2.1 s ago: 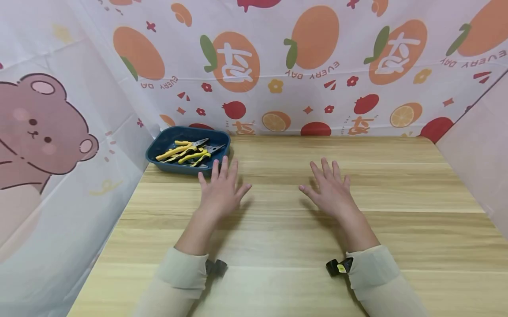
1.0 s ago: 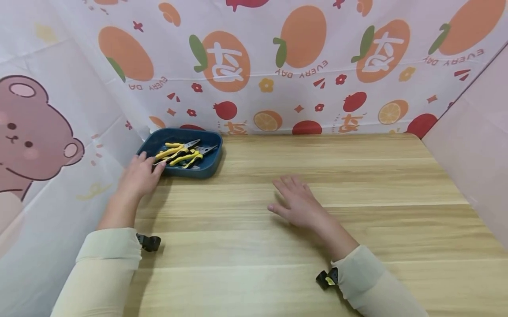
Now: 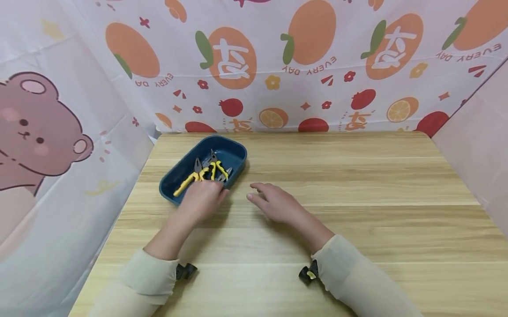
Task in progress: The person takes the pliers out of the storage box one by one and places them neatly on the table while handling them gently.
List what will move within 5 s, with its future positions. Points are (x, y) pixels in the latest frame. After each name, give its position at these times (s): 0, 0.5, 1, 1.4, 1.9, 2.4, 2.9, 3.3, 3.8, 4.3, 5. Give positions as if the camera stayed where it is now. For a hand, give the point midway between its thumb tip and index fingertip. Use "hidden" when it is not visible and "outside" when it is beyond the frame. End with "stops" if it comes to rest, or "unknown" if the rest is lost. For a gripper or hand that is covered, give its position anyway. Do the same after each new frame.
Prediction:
dark blue plastic storage box: (204, 170) (213, 175) (215, 179) (217, 181) (226, 182) (226, 179) (228, 171) stops
yellow and black combination pliers: (194, 176) (206, 183) (206, 185) (209, 187) (218, 190) (219, 186) (220, 178) (220, 177) (218, 177) (219, 178) (230, 158)
yellow and black needle-nose pliers: (216, 166) (223, 172) (223, 171) (224, 172) (231, 174) (231, 171) (232, 164) stops
green and yellow pliers: hidden hidden (231, 186) (232, 187) (241, 190) (240, 187) (241, 179) (242, 179) hidden hidden hidden
left hand: (211, 196) (227, 197) (178, 170) (175, 178) (186, 178) (190, 167) (191, 161) (193, 160) unknown
right hand: (235, 190) (228, 189) (227, 190) (229, 190) (243, 188) (242, 185) (243, 174) (244, 172) (223, 171) (209, 178) (212, 152)

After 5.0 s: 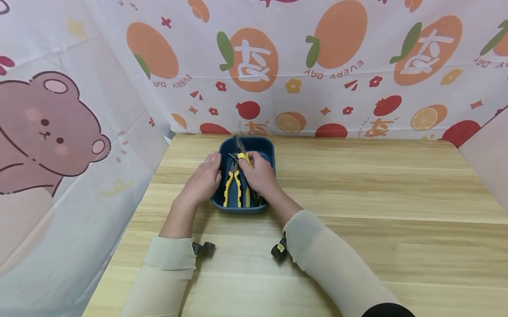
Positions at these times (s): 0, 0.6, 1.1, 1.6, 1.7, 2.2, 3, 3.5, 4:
yellow and black combination pliers: (247, 162) (300, 157) (297, 168) (289, 173) (289, 172) (284, 177) stops
right hand: (229, 155) (280, 147) (280, 158) (274, 166) (274, 166) (270, 171) stops

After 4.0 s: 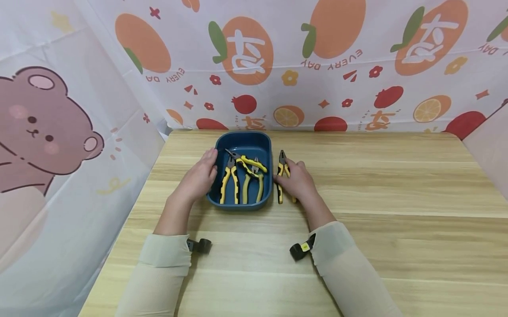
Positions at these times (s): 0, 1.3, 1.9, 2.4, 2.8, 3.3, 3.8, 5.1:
right hand: (266, 166) (266, 164) (266, 165) (265, 152) (232, 143) (223, 157) (224, 161) (226, 160)

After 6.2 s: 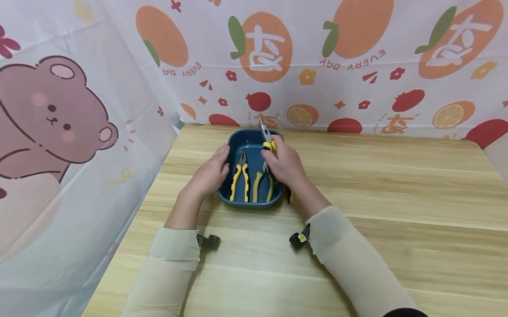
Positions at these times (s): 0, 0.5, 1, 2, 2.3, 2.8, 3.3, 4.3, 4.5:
yellow and black needle-nose pliers: (270, 145) (322, 154) (320, 171) (321, 176) stops
right hand: (252, 144) (304, 153) (305, 170) (303, 176) stops

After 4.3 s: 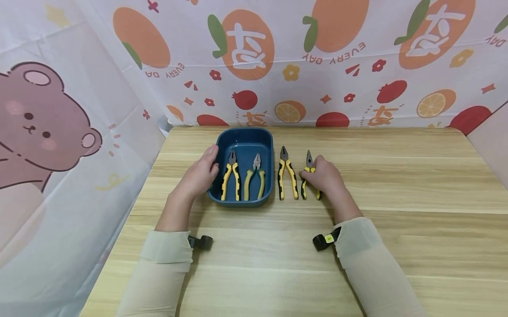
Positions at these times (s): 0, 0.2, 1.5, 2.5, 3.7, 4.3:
green and yellow pliers: (256, 173) (256, 173) (256, 173) (257, 171) hidden (237, 174)
right hand: (294, 172) (294, 172) (272, 159) (229, 175) (223, 173) (218, 175)

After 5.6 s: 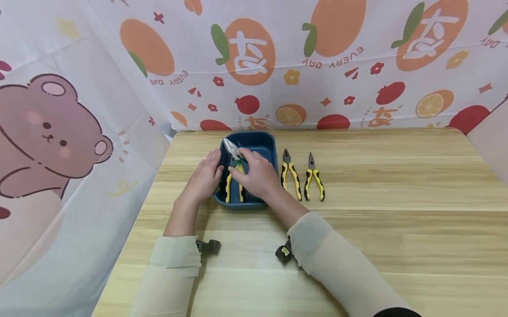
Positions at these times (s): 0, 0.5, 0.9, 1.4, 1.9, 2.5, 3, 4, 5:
green and yellow pliers: (240, 160) (304, 151) (336, 155) (337, 169) stops
right hand: (220, 158) (280, 148) (316, 152) (320, 169) (320, 172) (322, 171) (321, 167) (321, 169) (265, 151)

